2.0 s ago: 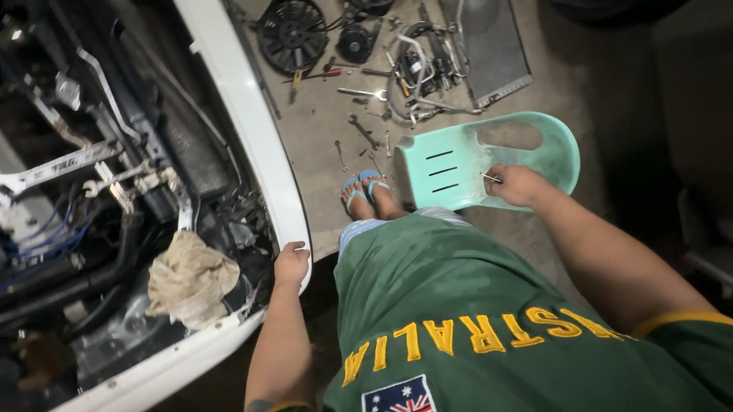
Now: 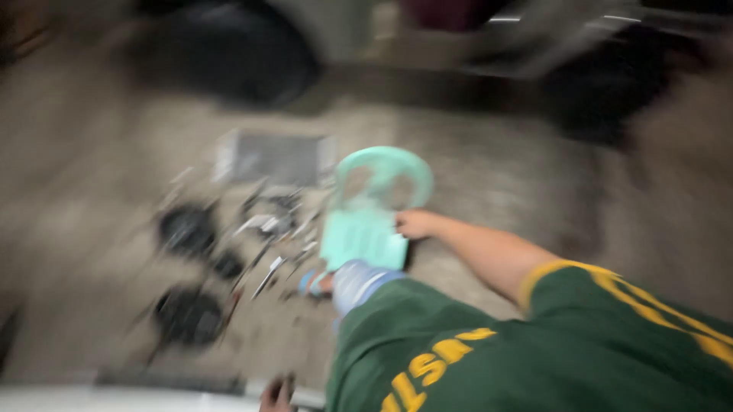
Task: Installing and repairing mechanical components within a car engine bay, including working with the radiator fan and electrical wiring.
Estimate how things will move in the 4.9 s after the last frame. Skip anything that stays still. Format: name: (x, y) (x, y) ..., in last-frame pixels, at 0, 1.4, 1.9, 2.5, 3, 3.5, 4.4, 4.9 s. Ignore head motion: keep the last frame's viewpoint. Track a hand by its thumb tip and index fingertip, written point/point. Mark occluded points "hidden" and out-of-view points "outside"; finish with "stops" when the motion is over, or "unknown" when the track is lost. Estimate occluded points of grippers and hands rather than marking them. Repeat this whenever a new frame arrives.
black metal bracket with latch: (288, 209) (288, 209) (288, 207) (281, 170) (137, 231) outside outside (77, 403)
silver hex key: hidden hidden (313, 218) (263, 210) (145, 190) hidden hidden (22, 393)
right hand: (394, 235)/(392, 234) (308, 203)/(309, 204) (301, 206)/(302, 208) (293, 173)/(295, 171) (127, 213)/(112, 209) outside outside (41, 409)/(37, 410)

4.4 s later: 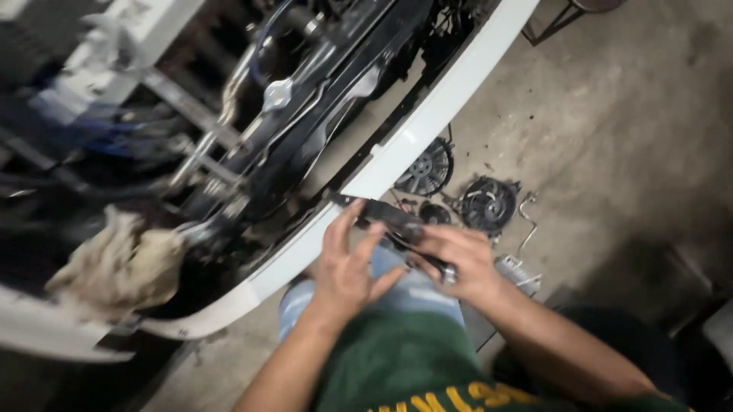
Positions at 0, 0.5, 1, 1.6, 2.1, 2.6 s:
black metal bracket with latch: (392, 222) (441, 156) (406, 145) (370, 133) (374, 124) (372, 126)
silver hex key: hidden (504, 195) (442, 172) (380, 149) (384, 136) (380, 134)
left hand: (394, 267)/(373, 219) (341, 151)/(327, 128) (370, 141)/(380, 119) (349, 162)/(355, 150) (330, 185)/(337, 169) (330, 190)/(340, 170)
right hand: (416, 257)/(421, 244) (471, 173)/(473, 167) unknown

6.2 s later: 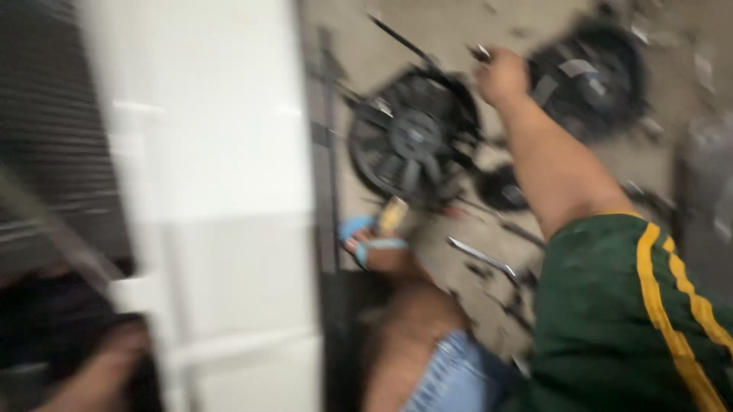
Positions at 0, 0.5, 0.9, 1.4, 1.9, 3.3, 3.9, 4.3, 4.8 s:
right hand: (471, 69)/(478, 57) outside unknown

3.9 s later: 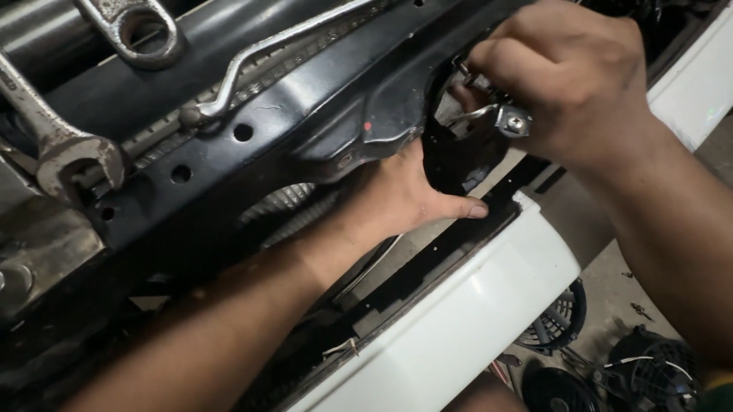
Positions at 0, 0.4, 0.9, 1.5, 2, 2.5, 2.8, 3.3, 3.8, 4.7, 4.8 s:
silver hex key: (472, 114) (474, 112) (470, 109) (545, 120) (642, 133) (601, 124) (592, 124) (589, 171) (569, 157) (565, 146) (567, 142)
small metal bolt: (463, 66) (466, 64) (461, 57) (480, 65) (501, 74) (499, 71) (502, 68) hidden hidden hidden hidden
left hand: (483, 213)/(417, 114) (484, 208)/(413, 120) (484, 211)/(410, 109) (488, 68)/(504, 57) (485, 69)/(524, 52) (481, 68)/(520, 46) (482, 63)/(520, 45) (502, 61)/(513, 77) (500, 60)/(511, 78) (505, 79)/(509, 65) (511, 78)/(513, 62)
right hand: (477, 83)/(502, 66) (460, 87)/(505, 58) (481, 81)/(512, 64) (522, 94)/(530, 72) (682, 123)/(709, 112) (658, 133)/(670, 146) (645, 137)/(653, 153) (602, 225)/(648, 204) (622, 196)/(611, 205) (573, 239)/(615, 208) (566, 227)/(593, 210)

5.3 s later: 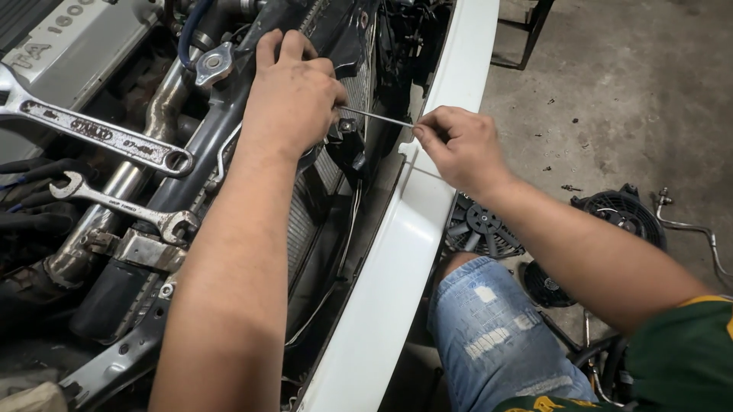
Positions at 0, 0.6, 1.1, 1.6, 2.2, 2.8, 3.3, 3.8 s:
silver hex key: (380, 117) (376, 120) (381, 119) (384, 120) (402, 118) (383, 118) (381, 121) (382, 127)
left hand: (336, 114)/(339, 101) (329, 113)/(338, 101) (338, 113)/(337, 101) (338, 110)/(335, 100) (320, 100)/(335, 94) (329, 114)/(333, 97) (333, 115)/(340, 100) (335, 117)/(338, 102)
right hand: (418, 130)/(421, 129) (411, 134)/(418, 137) (414, 128)/(418, 126) (415, 132)/(419, 154) (427, 125)/(426, 147) (424, 126)/(413, 145) (411, 131)/(406, 152) (422, 133)/(413, 156)

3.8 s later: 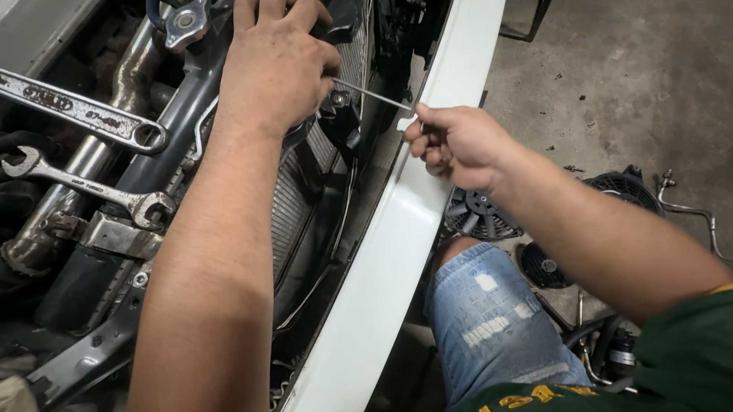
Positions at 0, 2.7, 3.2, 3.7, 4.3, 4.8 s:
silver hex key: (380, 97) (377, 80) (381, 88) (385, 96) (404, 32) (542, 8)
right hand: (424, 105)/(413, 130) (407, 104)/(394, 100) (409, 100)/(404, 106) (405, 97)/(390, 79) (442, 44)/(427, 36) (580, 15)/(565, 14)

